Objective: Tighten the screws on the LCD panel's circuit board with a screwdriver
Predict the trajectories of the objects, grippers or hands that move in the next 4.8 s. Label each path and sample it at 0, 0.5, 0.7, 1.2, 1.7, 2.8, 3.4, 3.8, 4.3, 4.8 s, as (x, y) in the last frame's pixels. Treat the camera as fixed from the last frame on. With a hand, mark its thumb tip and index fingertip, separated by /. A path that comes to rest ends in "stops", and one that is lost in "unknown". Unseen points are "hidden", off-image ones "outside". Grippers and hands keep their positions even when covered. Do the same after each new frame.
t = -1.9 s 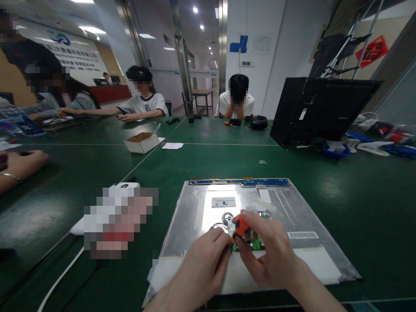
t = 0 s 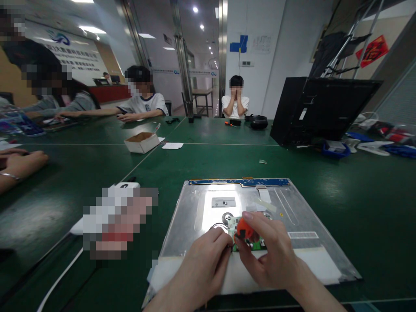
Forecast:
orange and black screwdriver: (244, 230) (242, 230) (244, 229) (244, 230) (247, 232) (245, 225) (248, 228) (253, 229) (250, 228) (254, 229)
right hand: (244, 241)/(244, 214) (245, 242)/(243, 217) (246, 242)/(246, 216) (244, 242)/(243, 216) (243, 240)/(244, 220) (250, 236)/(244, 214) (250, 236)/(248, 219) (244, 242)/(254, 220) (248, 235)/(247, 218) (246, 238)/(257, 220)

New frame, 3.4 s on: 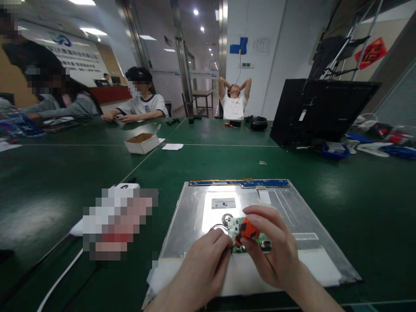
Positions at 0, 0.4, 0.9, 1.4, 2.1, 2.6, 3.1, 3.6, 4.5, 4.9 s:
orange and black screwdriver: (248, 230) (253, 231) (250, 229) (254, 230) (247, 224) (247, 223) (256, 230) (246, 225) (244, 226) (257, 234)
right hand: (250, 237)/(248, 220) (244, 243)/(254, 221) (248, 236)/(247, 219) (246, 239)/(256, 221) (248, 237)/(250, 213) (254, 231)/(245, 215) (245, 240)/(262, 222) (253, 238)/(249, 218) (253, 237)/(244, 219) (248, 242)/(261, 230)

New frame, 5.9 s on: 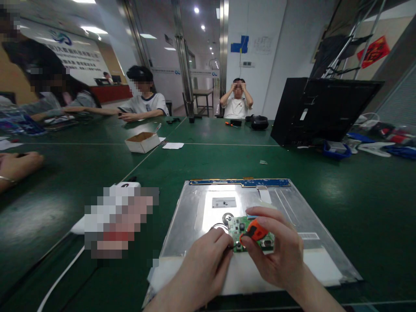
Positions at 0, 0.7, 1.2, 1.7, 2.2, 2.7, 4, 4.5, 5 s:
orange and black screwdriver: (255, 231) (258, 230) (257, 230) (243, 225) (253, 233) (258, 237) (248, 229) stops
right hand: (250, 238)/(257, 224) (249, 241)/(263, 223) (246, 241)/(262, 223) (249, 242)/(243, 218) (248, 239)/(251, 230) (245, 246)/(264, 230) (254, 239)/(249, 218) (246, 236)/(250, 216) (248, 238)/(249, 211)

